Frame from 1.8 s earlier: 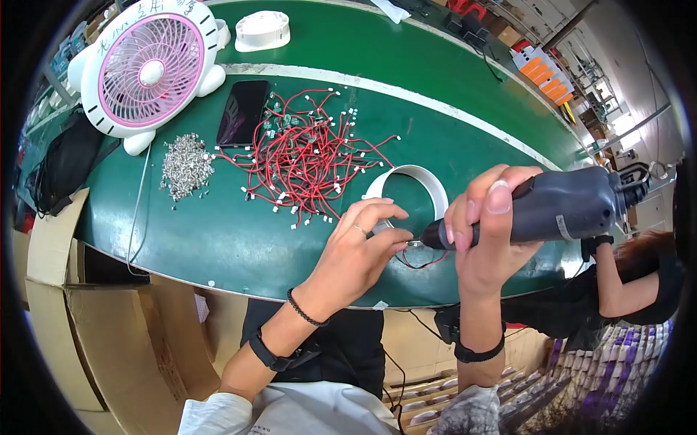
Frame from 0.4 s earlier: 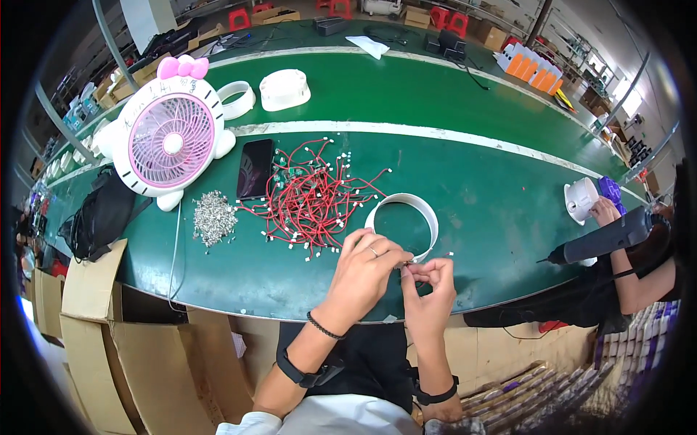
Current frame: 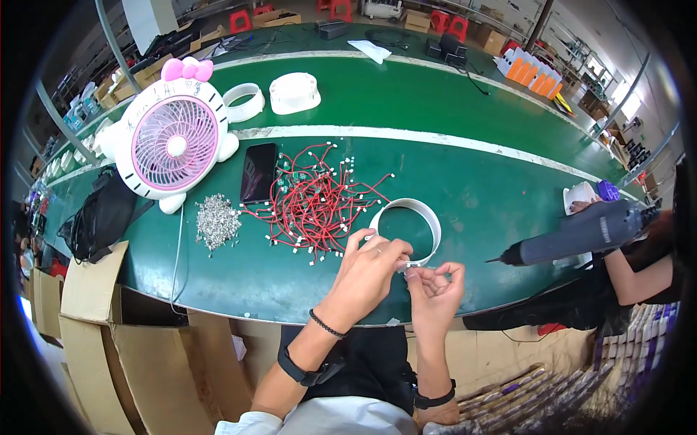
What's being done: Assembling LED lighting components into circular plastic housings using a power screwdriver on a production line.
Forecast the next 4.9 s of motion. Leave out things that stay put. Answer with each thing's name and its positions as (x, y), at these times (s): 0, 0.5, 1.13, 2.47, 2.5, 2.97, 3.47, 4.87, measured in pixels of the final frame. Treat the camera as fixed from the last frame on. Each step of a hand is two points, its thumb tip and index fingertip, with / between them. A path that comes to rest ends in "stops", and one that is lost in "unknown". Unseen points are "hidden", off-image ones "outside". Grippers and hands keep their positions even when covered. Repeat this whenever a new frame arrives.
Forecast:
dark grey power screwdriver: (577, 234) (577, 234) (577, 234) (577, 234) (577, 234) (577, 234) (568, 216) (525, 251)
white plastic ring housing: (405, 233) (408, 231) (384, 191) (424, 99) stops
white plastic ring housing: (243, 102) (243, 102) (243, 102) (360, 264) (358, 279) (420, 303) (394, 251) (381, 241)
red wire with small circuit board: (418, 273) (386, 167) hidden hidden hidden hidden hidden hidden
red wire with small circuit board: hidden hidden hidden (292, 259) (288, 277) (342, 292) (391, 303) hidden
left hand: (400, 262)/(407, 254) (406, 267)/(405, 249) (349, 259)/(344, 229) (265, 296)/(244, 274) (270, 304)/(243, 278) (389, 337)/(390, 321) (403, 290)/(399, 276) (405, 291)/(402, 281)
right hand: (413, 273)/(436, 273) (325, 217)/(331, 204) (397, 225)/(398, 205) (381, 313)/(399, 290) (387, 323)/(403, 303) (452, 316)/(461, 302) (531, 205)/(567, 172) (471, 234)/(485, 227)

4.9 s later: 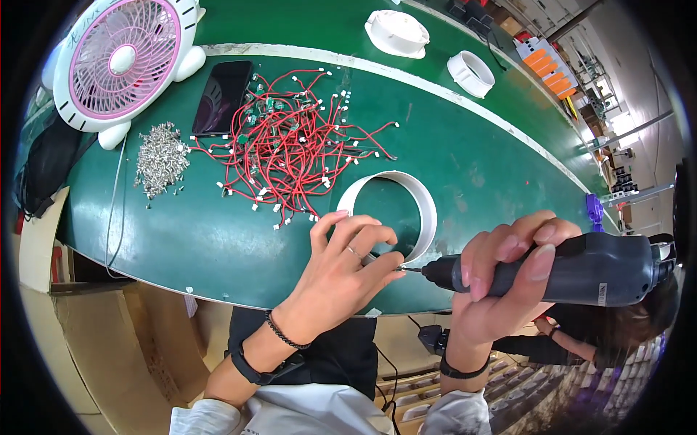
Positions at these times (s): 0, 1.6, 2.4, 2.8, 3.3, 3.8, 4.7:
dark grey power screwdriver: (561, 271) (571, 297) (535, 285) (548, 293) (566, 283) (587, 308) (623, 280)
white plastic ring housing: (387, 217) (388, 223) (387, 224) (342, 241) (353, 232) (357, 231) (369, 225)
left hand: (393, 277)/(393, 265) (397, 274)/(401, 262) (389, 264)/(402, 255) (379, 283)/(387, 274) (382, 284)/(389, 276) (386, 277)/(390, 272) (366, 275)/(395, 258)
right hand: (544, 252)/(536, 234) (560, 260)/(563, 232) (497, 252)/(532, 227) (487, 246)/(532, 229) (513, 227)/(531, 220) (548, 251)/(561, 238) (393, 272)/(417, 244)

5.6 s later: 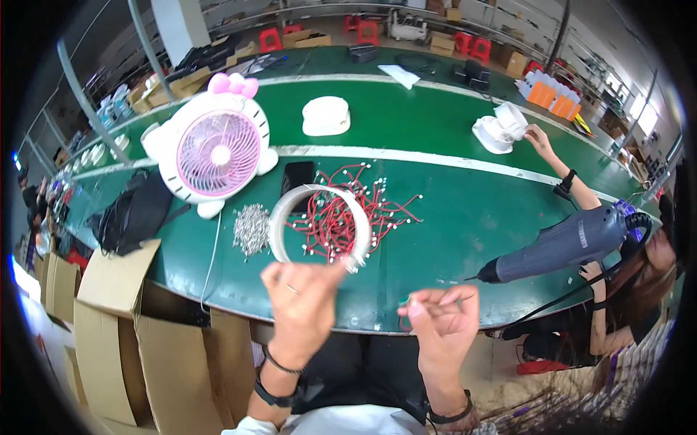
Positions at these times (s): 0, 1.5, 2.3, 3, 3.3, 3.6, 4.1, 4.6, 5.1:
white plastic ring housing: (319, 228) (411, 103) (426, 95) (378, 103) (384, 104) (388, 103) (395, 103) (417, 100) (417, 100)
left hand: (329, 281)/(345, 263) (305, 280)/(307, 272) (313, 294)/(310, 278) (320, 291)/(310, 277) (320, 296)/(309, 275) (318, 292)/(308, 275) (319, 288)/(309, 278) (316, 286)/(310, 286) (320, 287)/(314, 282)
right hand: (415, 302)/(443, 292) (391, 170)/(394, 166) (418, 114)/(423, 107) (379, 122)/(384, 112) (380, 117)/(385, 110) (381, 116)/(384, 109) (393, 117)/(394, 110) (306, 133)/(301, 119) (318, 90)/(324, 98)

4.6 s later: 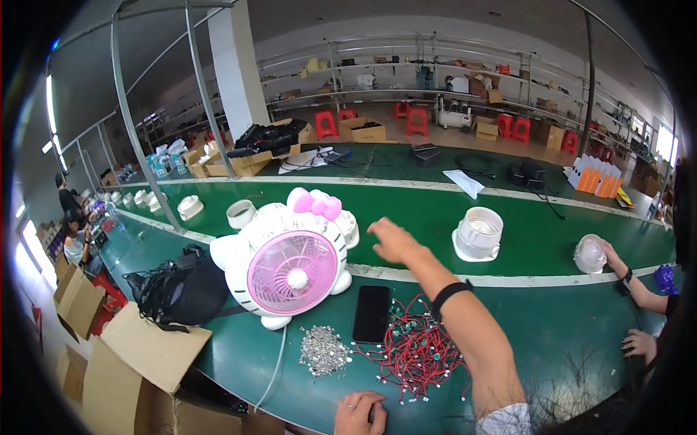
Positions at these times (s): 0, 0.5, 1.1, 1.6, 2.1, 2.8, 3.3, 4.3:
dark grey power screwdriver: (618, 335) (618, 335) (618, 335) (618, 335) (618, 335) (629, 371) (573, 403) (558, 402)
white plastic ring housing: hidden hidden (329, 205) (376, 161) (473, 400) (472, 390) stops
red wire with small circuit board: hidden hidden hidden (337, 188) outside outside outside outside
left hand: (378, 404)/(371, 402) (382, 404)/(376, 399) (379, 408)/(374, 401) (375, 412)/(371, 399) (359, 408)/(362, 405) (471, 423)/(477, 414) stops
right hand: (375, 248)/(370, 231) (391, 205)/(397, 214) (345, 219)/(347, 219) (359, 195)/(367, 186) (475, 420)/(495, 420) (614, 362)/(644, 336) (555, 410)/(556, 390) (517, 400)/(531, 394)

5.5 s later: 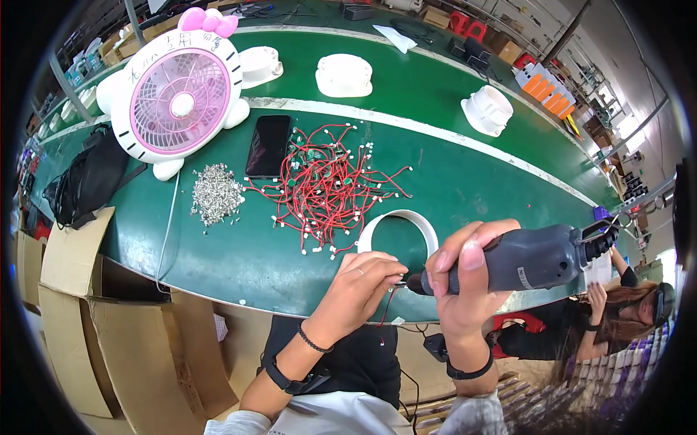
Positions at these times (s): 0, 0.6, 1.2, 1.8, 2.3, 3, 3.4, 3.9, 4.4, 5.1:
dark grey power screwdriver: (506, 263) (508, 254) (529, 265) (567, 264) (578, 282) (583, 305) (562, 282) (608, 255) stops
white plastic ring housing: (397, 245) (397, 241) (399, 240) (400, 240) (400, 238) (398, 243) (398, 243) (393, 240) (392, 234) (371, 174)
red wire with small circuit board: (386, 312) (395, 310) (397, 312) (398, 314) (397, 315) (404, 329) (403, 318) (405, 317) (402, 189) hidden
left hand: (396, 282)/(403, 269) (399, 282)/(404, 270) (398, 290)/(397, 285) (389, 282)/(403, 274) (392, 275)/(400, 270) (406, 298)/(415, 282) (234, 211)/(222, 179) (386, 281)/(406, 273) (385, 276)/(402, 270) (288, 266)/(290, 252)
right hand: (470, 245)/(476, 238) (454, 236)/(473, 233) (482, 232)/(491, 233) (531, 231)/(539, 229) (535, 243)/(540, 240) (544, 266)/(544, 256) (505, 258)/(530, 231) (403, 286)/(430, 268) (388, 200)/(412, 184) (352, 225)/(357, 196)

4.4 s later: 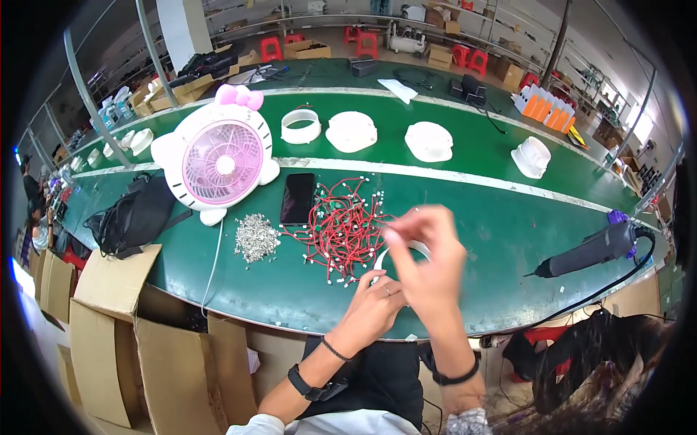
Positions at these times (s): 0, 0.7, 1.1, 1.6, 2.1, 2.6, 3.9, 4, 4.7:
dark grey power screwdriver: (590, 250) (590, 250) (590, 250) (590, 250) (590, 250) (590, 250) (497, 282) (496, 282) (499, 294)
white plastic ring housing: (403, 266) (378, 217) (378, 117) (377, 125) stops
white plastic ring housing: (301, 126) (301, 126) (301, 126) (307, 114) (332, 167) (411, 300) (408, 281) stops
left hand: (398, 303)/(413, 296) (314, 293)/(315, 281) (291, 290)/(293, 281) (299, 293)/(292, 285) (281, 292)/(275, 280) (388, 338)/(396, 322) (411, 324)/(417, 313) stops
right hand: (388, 235)/(405, 221) (363, 257)/(365, 235) (369, 120)/(372, 108) (335, 138)/(331, 117) (351, 226)/(377, 213) (447, 352)/(458, 342) (459, 280)/(467, 276) (459, 280)/(467, 276) (450, 287)/(464, 286)

